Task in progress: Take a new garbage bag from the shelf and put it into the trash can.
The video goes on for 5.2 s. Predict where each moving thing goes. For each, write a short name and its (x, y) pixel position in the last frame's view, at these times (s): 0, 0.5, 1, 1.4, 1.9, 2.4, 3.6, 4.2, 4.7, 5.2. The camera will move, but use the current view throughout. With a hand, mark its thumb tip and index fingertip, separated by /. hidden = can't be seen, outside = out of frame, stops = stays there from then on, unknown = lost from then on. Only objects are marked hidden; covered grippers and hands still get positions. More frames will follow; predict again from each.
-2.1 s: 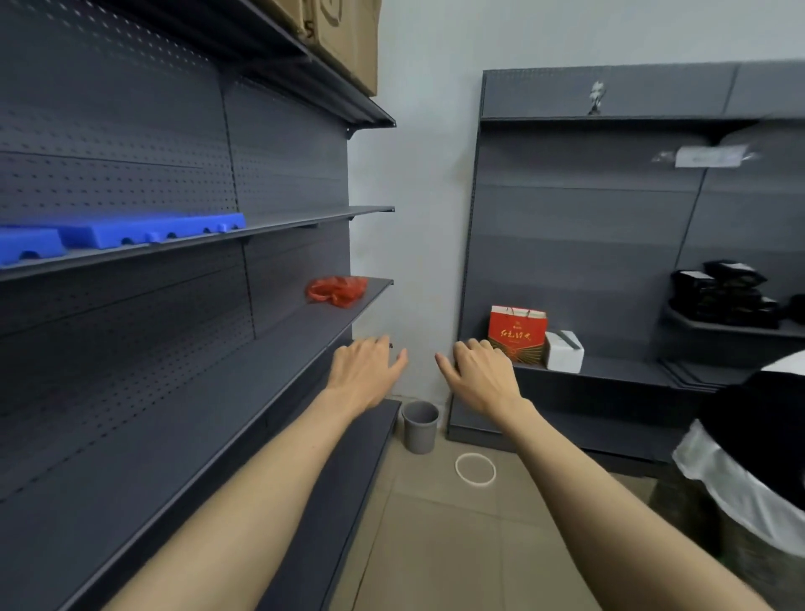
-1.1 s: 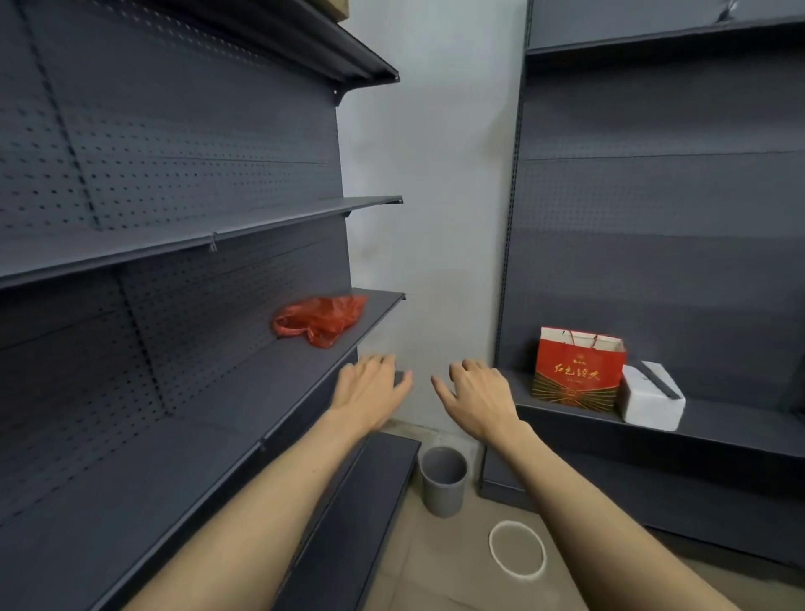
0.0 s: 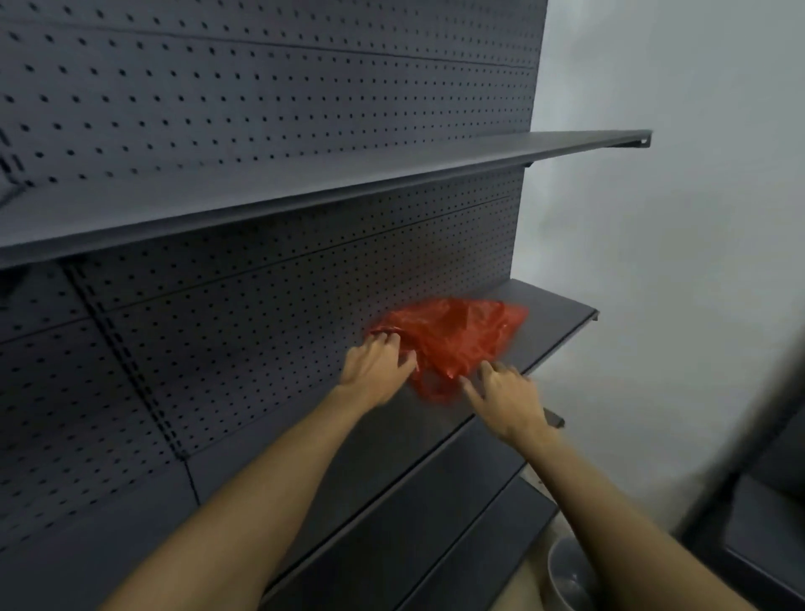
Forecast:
red plastic garbage bag: (449, 338) (449, 338) (508, 333) (628, 353) (681, 456) (633, 536) (588, 593) stops
left hand: (412, 349)/(393, 347) (404, 325)/(388, 316) (468, 336)/(466, 325) (588, 342)/(589, 332) (654, 419)/(649, 413) (616, 508)/(611, 504) (576, 547)/(571, 544) (565, 536)/(553, 528) (598, 583)/(593, 570) (573, 588)/(572, 588)
right hand: (461, 374)/(482, 378) (448, 357)/(458, 355) (530, 356)/(535, 349) (675, 374)/(695, 354) (746, 471)/(741, 462) (677, 542)/(669, 533) (613, 576)/(623, 583) (627, 575)/(647, 583) (614, 573)/(618, 575) (609, 590)/(622, 598)

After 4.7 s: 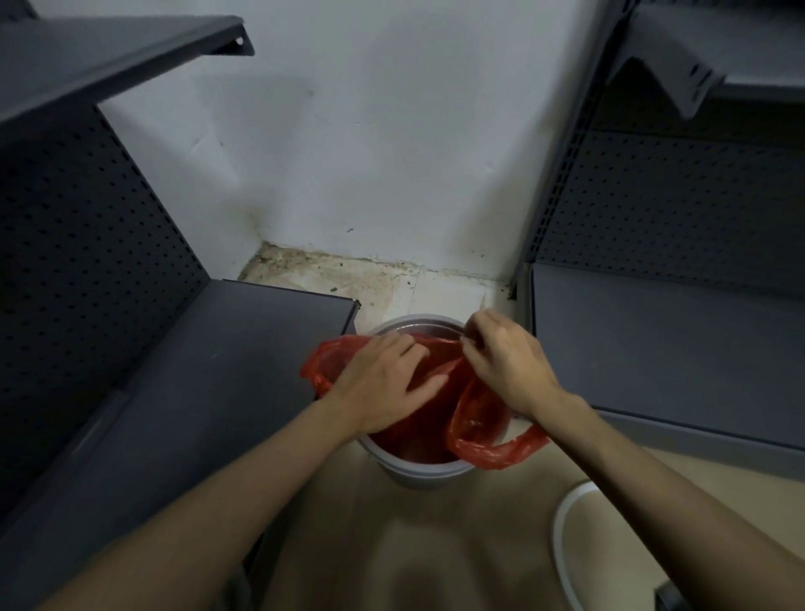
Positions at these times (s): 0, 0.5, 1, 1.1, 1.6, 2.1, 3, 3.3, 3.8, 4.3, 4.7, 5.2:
red plastic garbage bag: (440, 406) (434, 401) (428, 396) (427, 399) (428, 414) (437, 403) (431, 397) (427, 382) (429, 370) (426, 372) (429, 382) (428, 385)
left hand: (442, 377)/(425, 360) (398, 421)/(397, 421) (379, 442)/(367, 423) (375, 451)/(363, 414) (370, 456)/(345, 363) (376, 394)/(357, 355) (365, 349)/(371, 333) (370, 342)/(374, 319) (371, 330)/(374, 315) (370, 354)/(357, 330) (379, 428)/(367, 354) (357, 457)/(366, 414)
right hand: (465, 338)/(473, 337) (465, 378)/(490, 376) (457, 456)/(486, 369) (462, 462)/(488, 369) (473, 473)/(497, 367) (485, 464)/(499, 358) (492, 356)/(483, 350) (480, 351)/(476, 334) (467, 336)/(463, 331) (474, 361)/(482, 346) (484, 425)/(496, 365) (485, 468)/(487, 441)

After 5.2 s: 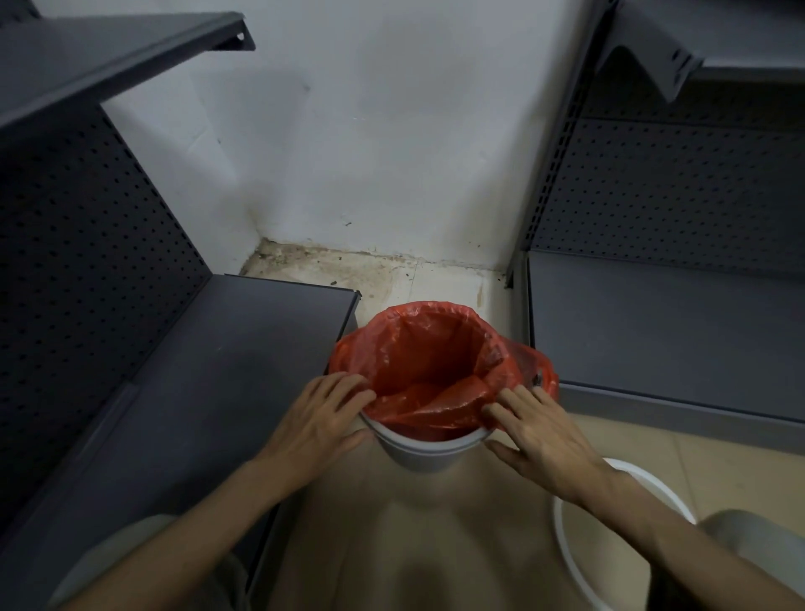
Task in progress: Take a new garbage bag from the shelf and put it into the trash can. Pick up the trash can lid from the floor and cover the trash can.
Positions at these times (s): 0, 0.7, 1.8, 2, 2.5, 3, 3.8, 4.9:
white ring trash can lid: (626, 539) (626, 539) (626, 539) (626, 539) (626, 539) (626, 539) (638, 545) (505, 334)
left hand: (364, 436)/(372, 395) (356, 407)/(351, 411) (374, 358)/(360, 340) (380, 363)/(366, 340) (433, 318)/(424, 321) (635, 452)/(616, 440) (588, 472)/(579, 465) (423, 295)/(416, 299)
right hand: (487, 442)/(488, 417) (488, 445)/(492, 448) (493, 371)/(510, 366) (488, 367)/(499, 360) (563, 361)/(562, 380) (720, 514)/(727, 536) (719, 598)/(730, 606) (589, 318)/(603, 328)

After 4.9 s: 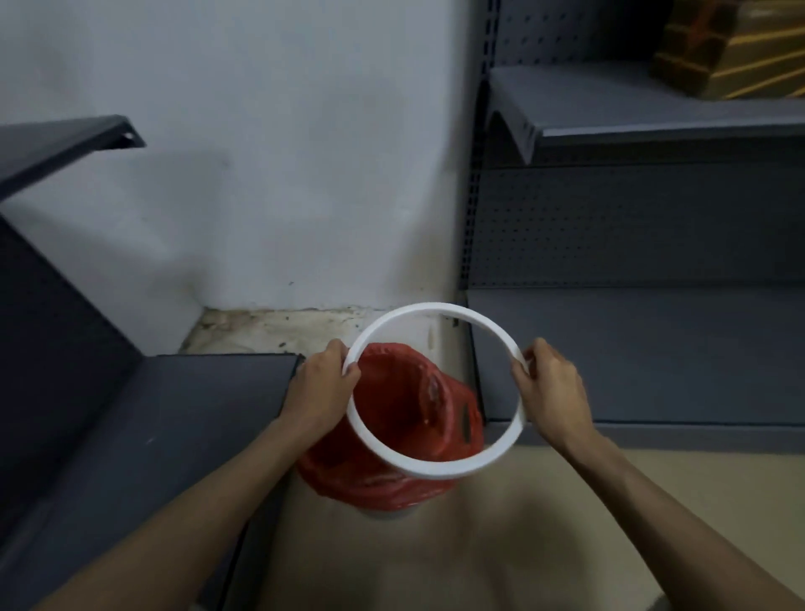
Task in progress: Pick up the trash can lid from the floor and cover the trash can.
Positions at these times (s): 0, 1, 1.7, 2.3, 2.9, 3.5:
white ring trash can lid: (435, 389) (374, 417) stops
left hand: (352, 360)/(346, 365) (307, 393)/(313, 361) (320, 401)/(317, 371) (338, 483)/(294, 412) (321, 428)/(300, 381) (310, 418)/(304, 377)
right hand: (514, 361)/(528, 369) (436, 382)/(428, 357) (427, 389)/(429, 361) (405, 471)/(441, 386) (419, 412)/(438, 371) (426, 386)/(428, 387)

